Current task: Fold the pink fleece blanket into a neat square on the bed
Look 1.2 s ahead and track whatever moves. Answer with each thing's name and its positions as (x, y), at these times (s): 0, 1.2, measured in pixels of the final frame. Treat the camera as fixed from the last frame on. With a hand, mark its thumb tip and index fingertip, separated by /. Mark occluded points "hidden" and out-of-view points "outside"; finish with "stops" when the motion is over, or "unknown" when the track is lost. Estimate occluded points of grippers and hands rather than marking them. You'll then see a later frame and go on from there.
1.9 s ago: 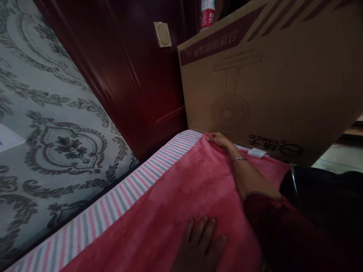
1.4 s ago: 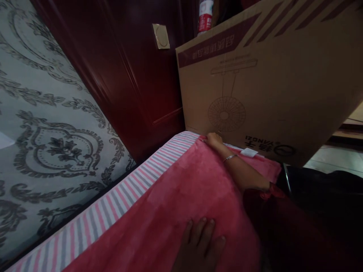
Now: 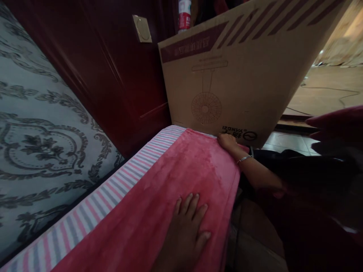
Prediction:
pink fleece blanket: (159, 219) outside
right hand: (217, 137)/(217, 138) (200, 150)/(199, 143)

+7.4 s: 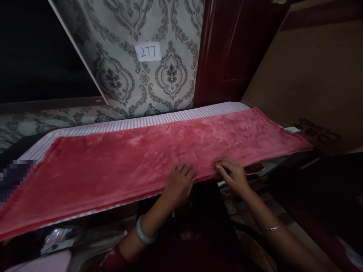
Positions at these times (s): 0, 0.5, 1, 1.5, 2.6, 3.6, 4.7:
left hand: (192, 177)/(196, 171) (182, 176)/(180, 160) (184, 177)/(180, 162) (156, 161)/(161, 151) (136, 139)/(135, 134) (142, 138)/(138, 132) (120, 141)/(117, 136)
right hand: (216, 165)/(211, 165) (203, 165)/(200, 154) (181, 141)/(178, 130) (178, 143)/(176, 135) (155, 147)/(152, 138) (211, 126)/(214, 123) (212, 126)/(214, 124)

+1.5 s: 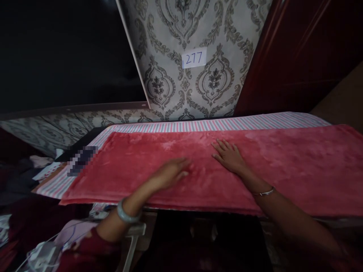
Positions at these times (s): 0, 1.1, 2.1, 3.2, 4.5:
left hand: (187, 171)/(194, 161) (170, 142)/(169, 136) (176, 142)/(172, 135) (155, 140)/(154, 135) (157, 140)/(155, 135)
right hand: (212, 154)/(211, 144) (187, 154)/(185, 143) (260, 140)/(264, 137) (261, 141)/(265, 138) (203, 139)/(204, 133)

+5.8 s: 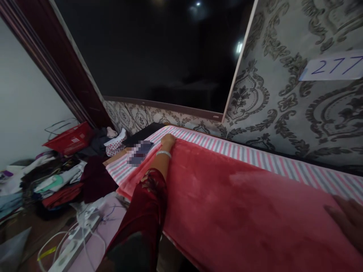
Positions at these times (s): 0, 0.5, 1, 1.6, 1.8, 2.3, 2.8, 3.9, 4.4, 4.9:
pink fleece blanket: (250, 215) (249, 215) (278, 233) (278, 233) (278, 233) (278, 233) (278, 233) (278, 233) outside outside
left hand: (175, 137)/(170, 136) (175, 140)/(170, 137) (221, 158)/(215, 147) (234, 168)/(233, 157) (233, 166)/(232, 155) (235, 163)/(232, 154) outside/(357, 201) (353, 221)/(349, 201) (353, 222)/(346, 201) (353, 225)/(343, 203)

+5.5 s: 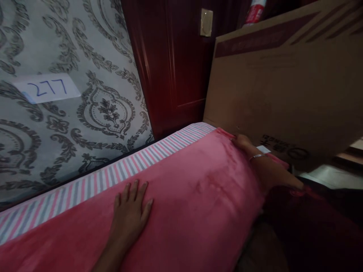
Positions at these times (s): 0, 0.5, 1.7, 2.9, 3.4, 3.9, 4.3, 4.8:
pink fleece blanket: (164, 215) (158, 218) (153, 221) (137, 232) stops
left hand: (148, 199)/(145, 184) (147, 198)/(144, 183) (150, 196)/(145, 181) (148, 196)/(144, 180) (150, 197)/(145, 181) (150, 197)/(146, 182) (144, 196)/(144, 184) (155, 218)/(151, 195)
right hand: (229, 139)/(231, 138) (243, 144)/(245, 144) (251, 146)/(258, 147) (242, 156)/(241, 149) (230, 160)/(231, 151) (210, 190)/(206, 174) (236, 175)/(235, 163) (206, 184)/(202, 169)

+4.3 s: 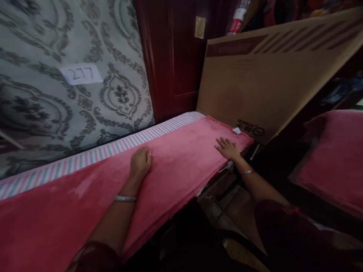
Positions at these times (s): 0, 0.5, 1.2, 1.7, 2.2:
left hand: (150, 154)/(149, 149) (159, 165)/(155, 154) (114, 215)/(116, 196) (42, 264)/(36, 244) (38, 267)/(34, 247)
right hand: (214, 146)/(215, 140) (193, 149)/(191, 141) (192, 162)/(189, 153) (206, 151)/(206, 146) (91, 256)/(76, 230)

